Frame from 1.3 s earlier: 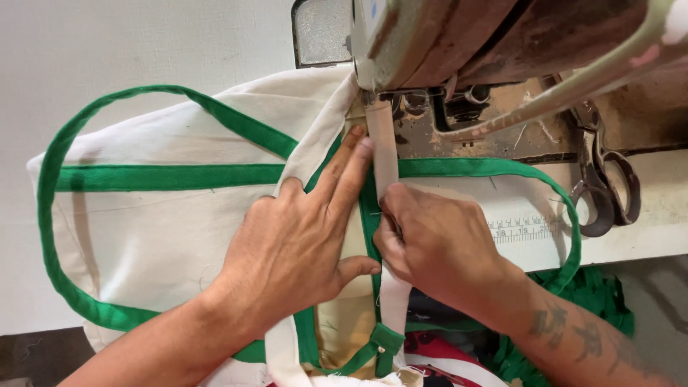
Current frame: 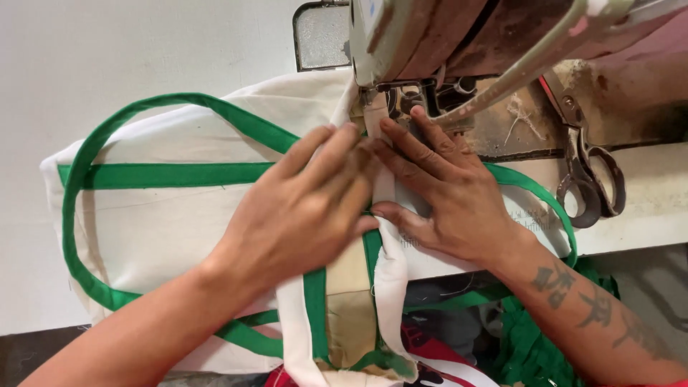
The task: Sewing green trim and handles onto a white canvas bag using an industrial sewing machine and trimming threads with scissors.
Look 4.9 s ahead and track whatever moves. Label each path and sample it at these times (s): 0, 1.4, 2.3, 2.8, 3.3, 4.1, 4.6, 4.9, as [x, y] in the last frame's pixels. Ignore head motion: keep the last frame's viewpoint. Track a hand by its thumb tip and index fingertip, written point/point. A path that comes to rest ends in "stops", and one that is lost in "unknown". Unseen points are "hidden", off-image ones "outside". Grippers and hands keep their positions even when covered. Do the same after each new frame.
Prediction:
white canvas bag with green handles: [228, 220] [224, 206] [223, 205] [217, 197] [215, 190] [230, 208] [229, 215] [222, 208]
left hand: [389, 216]/[375, 156] [368, 202]/[363, 139] [368, 200]/[362, 142] [366, 182]/[360, 121] [361, 178]/[364, 116] [371, 237]/[359, 200] [363, 227]/[355, 197] [365, 228]/[364, 191]
right hand: [379, 205]/[373, 145] [368, 189]/[366, 123] [372, 184]/[369, 131] [375, 173]/[371, 116] outside [399, 254]/[419, 250] [394, 282]/[388, 280] [377, 272]/[369, 271]

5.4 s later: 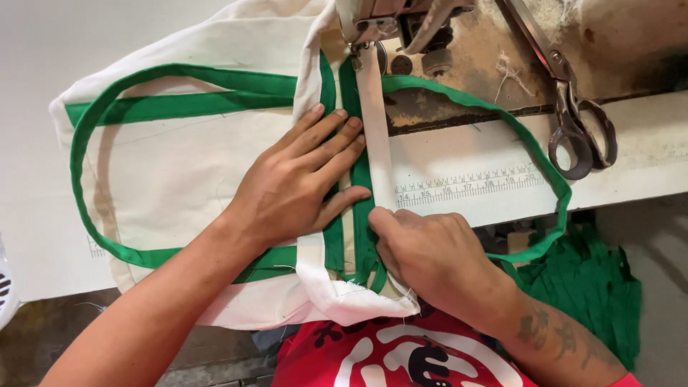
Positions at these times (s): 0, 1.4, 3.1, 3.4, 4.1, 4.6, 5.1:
white canvas bag with green handles: [231, 172] [224, 158] [220, 137] [223, 154] [230, 141] [240, 163] [231, 148]
left hand: [372, 192]/[368, 139] [363, 176]/[364, 125] [360, 260]/[359, 261] [409, 362]/[384, 284] [366, 251]/[369, 199] [391, 253]/[381, 196] [368, 246]/[365, 200]
right hand: [384, 234]/[393, 233] [382, 172]/[362, 117] unknown

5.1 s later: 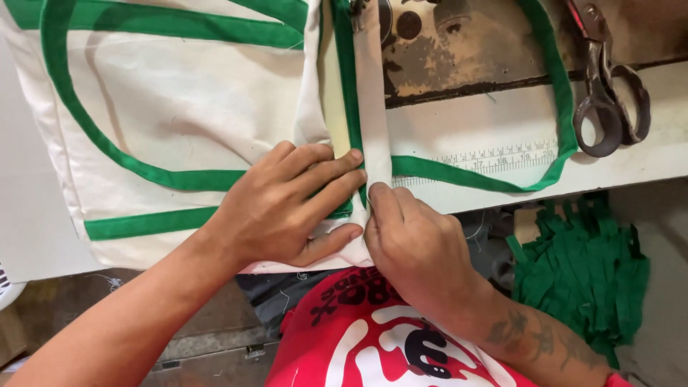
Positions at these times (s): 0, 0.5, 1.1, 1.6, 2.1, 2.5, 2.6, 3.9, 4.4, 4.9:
white canvas bag with green handles: [210, 118] [208, 122] [195, 122] [204, 128] [201, 123] [202, 119] [199, 119] [178, 71] [180, 52] [186, 58]
left hand: [363, 228]/[361, 176] [370, 218]/[364, 178] [375, 216]/[372, 168] [368, 223]/[360, 175] [363, 224]/[359, 184] [361, 219]/[372, 169] [360, 220]/[371, 170] [343, 178]/[361, 130] [346, 156]/[358, 100] [350, 161]/[359, 111]
right hand: [380, 202]/[375, 202] [563, 83]/[555, 76] [495, 115]/[480, 106] [394, 189]/[374, 149] [380, 192]/[370, 149] [379, 196]/[368, 149] [379, 198]/[367, 147] [370, 159]/[346, 58] [377, 139]/[370, 107] [370, 144]/[373, 103]

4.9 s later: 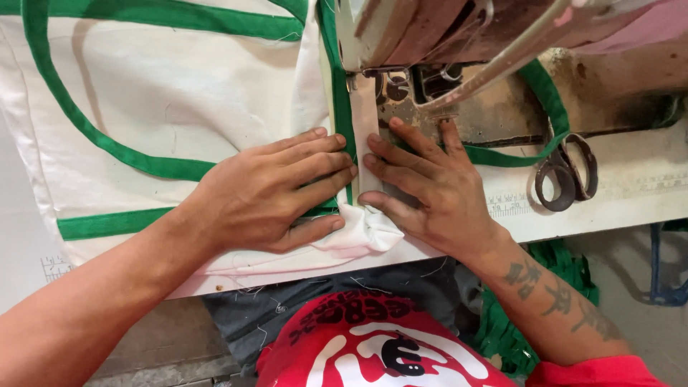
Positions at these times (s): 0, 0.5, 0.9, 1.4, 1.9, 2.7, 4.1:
white canvas bag with green handles: [193, 118] [191, 122] [186, 104] [174, 77] [177, 76] [175, 68] [201, 138]
left hand: [347, 221]/[356, 173] [348, 226]/[357, 170] [346, 202]/[357, 149] [343, 170]/[351, 121] [341, 168]/[352, 115] [341, 153]/[351, 103] [283, 386]/[257, 196]
right hand: [362, 197]/[367, 162] [364, 197]/[362, 159] [362, 179]/[360, 136] [363, 151]/[357, 105] [366, 153]/[375, 111] [359, 161]/[351, 111] [385, 202]/[396, 202]

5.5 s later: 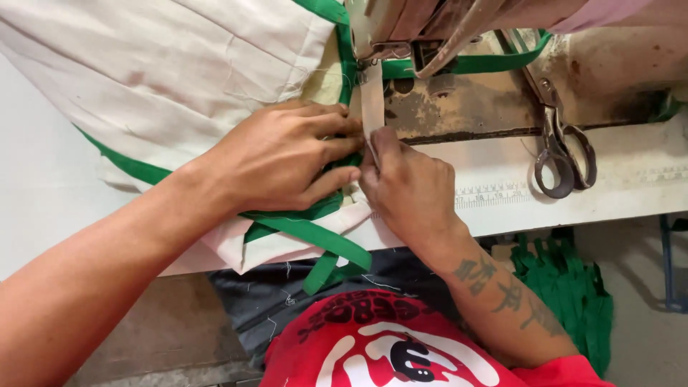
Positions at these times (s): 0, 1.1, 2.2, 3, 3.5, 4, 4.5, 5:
white canvas bag with green handles: [210, 108] [215, 112] [208, 109] [217, 150] [218, 148] [209, 143] [209, 146] [205, 138]
left hand: [360, 172]/[362, 143] [363, 144]/[359, 99] [361, 172]/[358, 115] [384, 168]/[394, 119] [356, 163]/[371, 128] [353, 170]/[360, 147] [352, 167]/[377, 122] [353, 174]/[370, 139]
right hand: [367, 155]/[381, 149] [365, 158]/[364, 121] [672, 108]/outside [396, 177]/[406, 149] [404, 172]/[420, 166] [378, 192]/[386, 174] [376, 177]/[375, 127] [374, 178]/[373, 127]

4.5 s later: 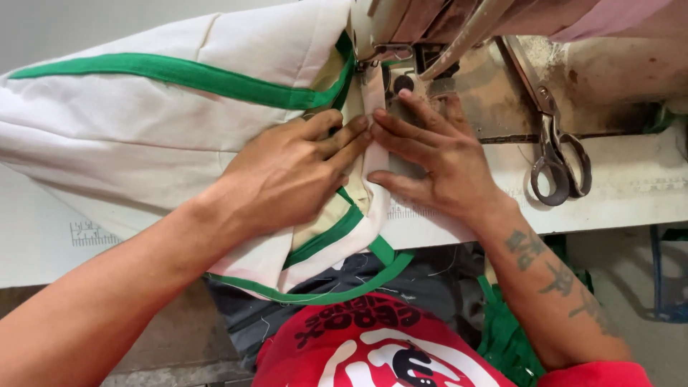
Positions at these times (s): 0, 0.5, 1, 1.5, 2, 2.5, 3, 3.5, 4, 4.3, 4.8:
white canvas bag with green handles: [204, 145] [200, 137] [217, 129] [211, 120] [205, 112] [226, 164] [259, 220] [262, 221] [240, 203] [250, 193] [234, 208]
left hand: [348, 171]/[374, 127] [348, 179]/[367, 144] [345, 161]/[368, 121] [345, 148]/[368, 115] [357, 293]/[339, 170] [313, 297]/[401, 271] [326, 324]/[341, 303] [409, 197]/[424, 182] [357, 132]/[350, 136] [374, 124]/[377, 126] [351, 195]/[375, 154]
right hand: [371, 182]/[372, 132] [370, 182]/[370, 132] [369, 161]/[371, 109] [370, 151]/[371, 101] [373, 135]/[376, 78] [415, 180]/[397, 154] [494, 183]/[485, 164] [383, 240]/[368, 227] [389, 242]/[373, 221] [389, 241]/[374, 220] [382, 240]/[369, 219]

